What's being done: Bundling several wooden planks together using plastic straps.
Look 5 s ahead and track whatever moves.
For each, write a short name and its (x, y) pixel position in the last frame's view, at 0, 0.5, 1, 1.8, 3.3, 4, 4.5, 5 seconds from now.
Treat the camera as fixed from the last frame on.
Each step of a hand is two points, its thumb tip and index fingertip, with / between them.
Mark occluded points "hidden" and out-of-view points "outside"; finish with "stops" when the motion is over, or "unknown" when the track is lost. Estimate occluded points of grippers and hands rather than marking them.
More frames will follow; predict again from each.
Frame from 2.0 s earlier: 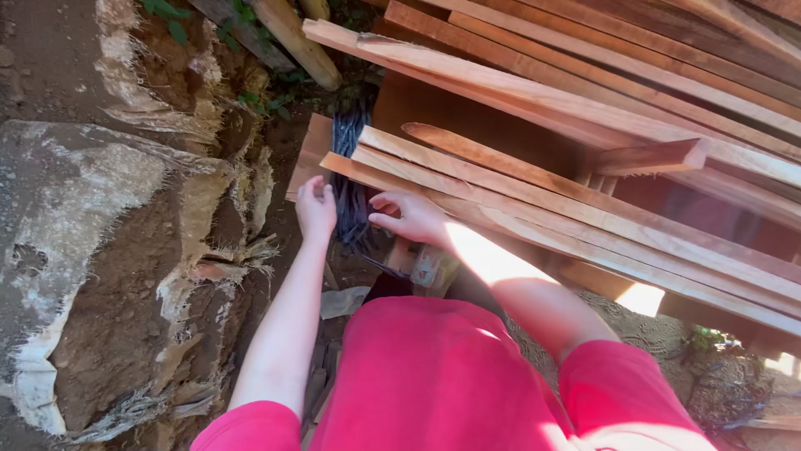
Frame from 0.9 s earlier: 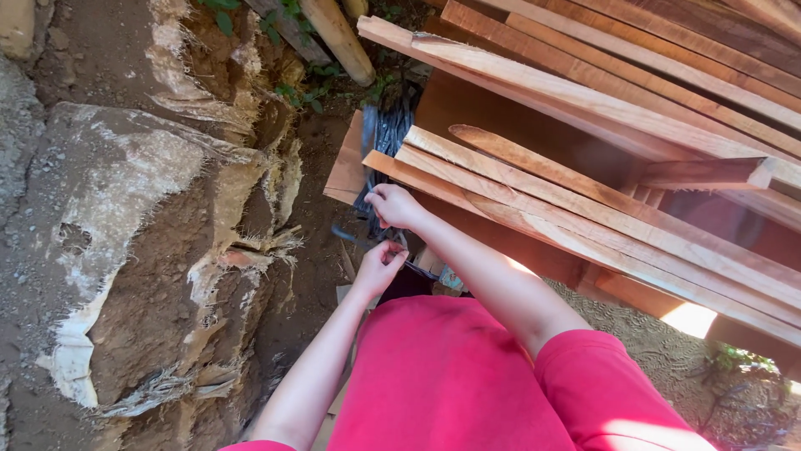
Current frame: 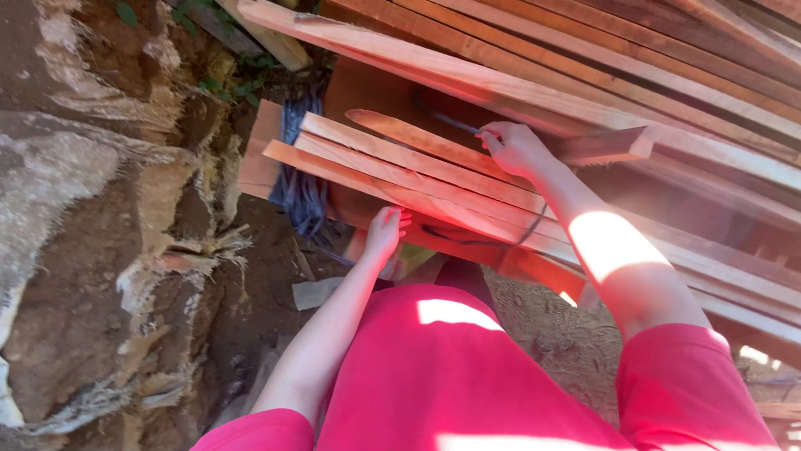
dark plastic strap: (538, 215) (508, 203) (525, 220) (518, 211) (516, 150) (512, 167) (524, 173) (509, 194)
left hand: (397, 212)/(402, 210) (397, 214)/(418, 202) (417, 218)/(436, 207) (455, 236)/(448, 229) (521, 241)/(525, 242) (548, 219)/(547, 215) (549, 143)/(537, 153) (543, 134)/(534, 140)
right hand: (486, 139)/(480, 137) (464, 138)/(462, 148) (464, 145)/(473, 162) (552, 190)/(525, 171) (526, 151)/(512, 150) (517, 157)/(502, 150) (521, 170)/(510, 170) (509, 177)/(503, 181)

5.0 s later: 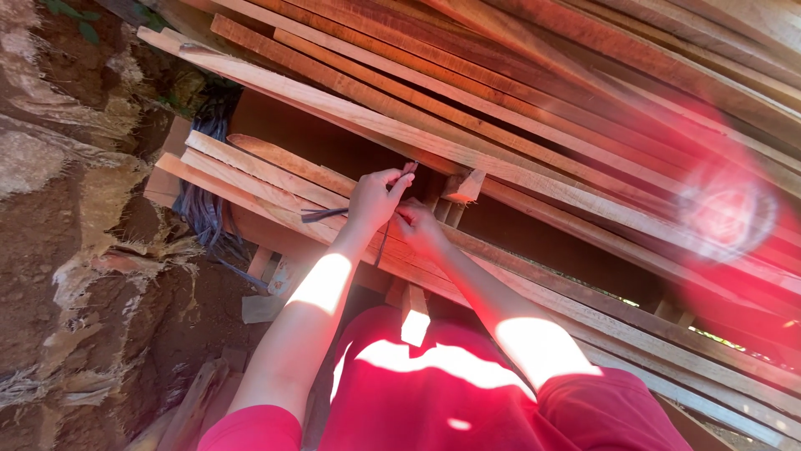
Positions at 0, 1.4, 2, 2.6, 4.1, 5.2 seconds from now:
dark plastic strap: (386, 232) (382, 230) (382, 232) (391, 208) (393, 217) (374, 234)
left hand: (410, 179)/(409, 182) (389, 211)/(388, 211) (391, 209)/(389, 210) (396, 210)/(392, 225) (394, 218)/(387, 234) (379, 220)/(370, 238)
right hand: (393, 214)/(389, 217) (394, 214)/(394, 213) (401, 205)/(402, 205) (392, 177)/(391, 198) (394, 194)/(394, 202) (385, 189)/(391, 195)

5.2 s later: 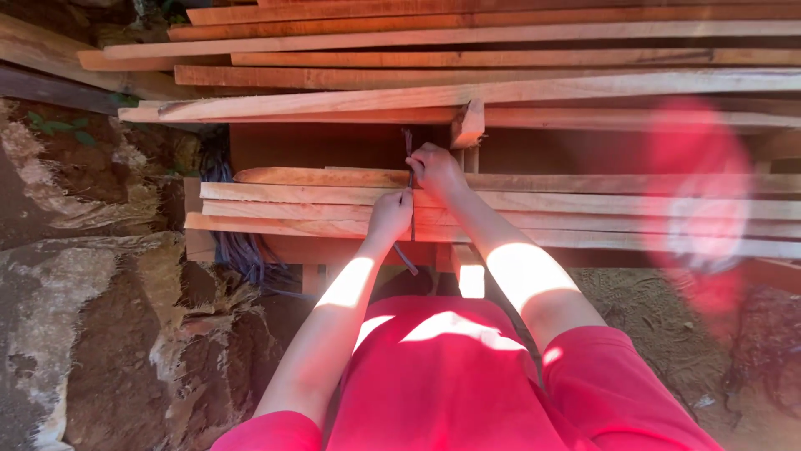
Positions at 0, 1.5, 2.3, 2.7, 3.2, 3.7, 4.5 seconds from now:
dark plastic strap: (412, 207) (422, 188) (422, 198) (420, 186) (419, 192) stops
left hand: (411, 191)/(409, 213) (428, 199)/(426, 218) (420, 195)/(411, 190) (421, 196)/(408, 187) (421, 172)/(414, 176) (419, 169)/(413, 176) (420, 160)/(410, 168)
right hand: (406, 161)/(414, 164) (420, 159)/(420, 158) (422, 160)/(421, 158) (421, 157)/(422, 156) (420, 157)/(420, 154) (416, 162)/(416, 169) (426, 172)/(424, 172)

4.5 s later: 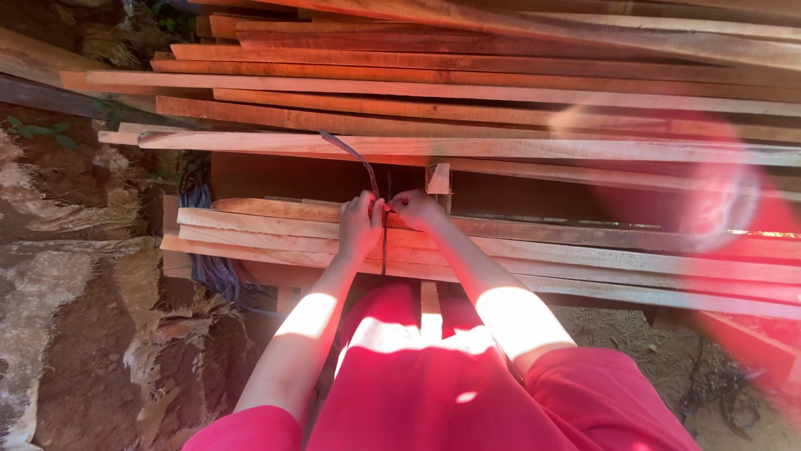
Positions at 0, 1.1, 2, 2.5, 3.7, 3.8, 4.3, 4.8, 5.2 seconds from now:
left hand: (384, 200)/(375, 206) (372, 198)/(375, 204) (377, 208)/(378, 202) (379, 204)/(379, 203) (383, 196)/(375, 202) (381, 195)/(374, 202) (378, 182)/(371, 193) stops
right hand: (393, 206)/(392, 204) (376, 191)/(375, 188) (382, 201)/(383, 199) (385, 202)/(388, 195) (389, 204)/(391, 203) (387, 204)/(391, 203) (393, 226)/(395, 228) (386, 216)/(396, 218) (383, 223)/(393, 227)

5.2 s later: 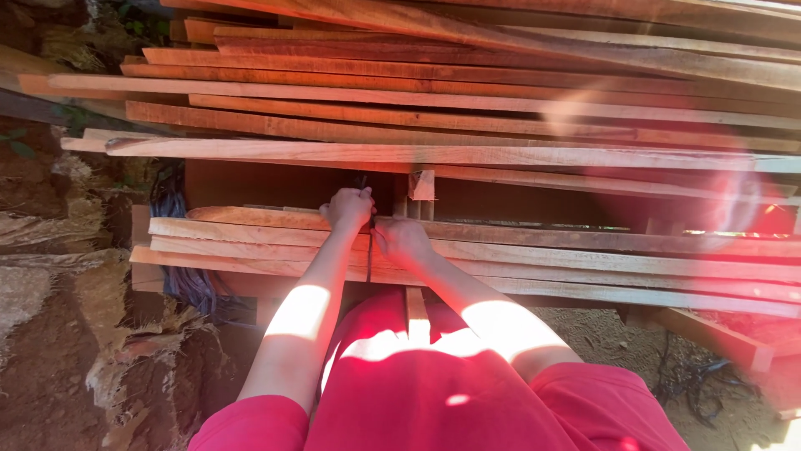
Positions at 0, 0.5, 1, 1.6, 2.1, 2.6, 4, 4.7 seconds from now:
dark plastic strap: hidden hidden hidden hidden hidden hidden (284, 276) (477, 239)
left hand: (369, 190)/(371, 206) (375, 189)/(367, 204) (374, 189)/(365, 206) (289, 234)/(285, 222) (216, 292)/(213, 285) (212, 278)/(212, 275) (278, 284)/(282, 277) (442, 227)/(431, 213)
right hand: (371, 232)/(381, 236) (374, 216)/(377, 216) (372, 216)/(376, 215) (328, 206)/(326, 205) (210, 301)/(213, 293) (220, 302)/(223, 296) (256, 271)/(268, 258) (483, 241)/(477, 232)

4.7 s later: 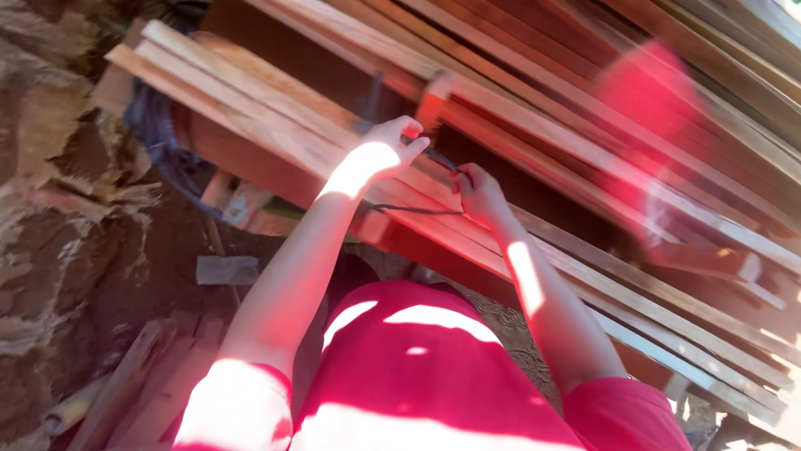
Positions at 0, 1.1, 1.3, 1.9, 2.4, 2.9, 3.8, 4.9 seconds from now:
dark plastic strap: (453, 175) (576, 300) (571, 350) (596, 337) (569, 348) (492, 359) (524, 361) (557, 353)
left hand: (427, 144)/(421, 133) (506, 262)/(498, 217) (548, 276)/(547, 239) (560, 323)/(582, 256) (555, 320)/(578, 256) (552, 314)/(580, 254) (587, 272)/(564, 262) (606, 275)/(606, 264)
right hand: (457, 180)/(454, 174) (571, 306)/(567, 322) (579, 343)/(562, 329) (606, 333)/(583, 332) (579, 356)/(561, 362) (537, 328)/(525, 329) (537, 308)/(529, 303) (597, 307)/(564, 321)

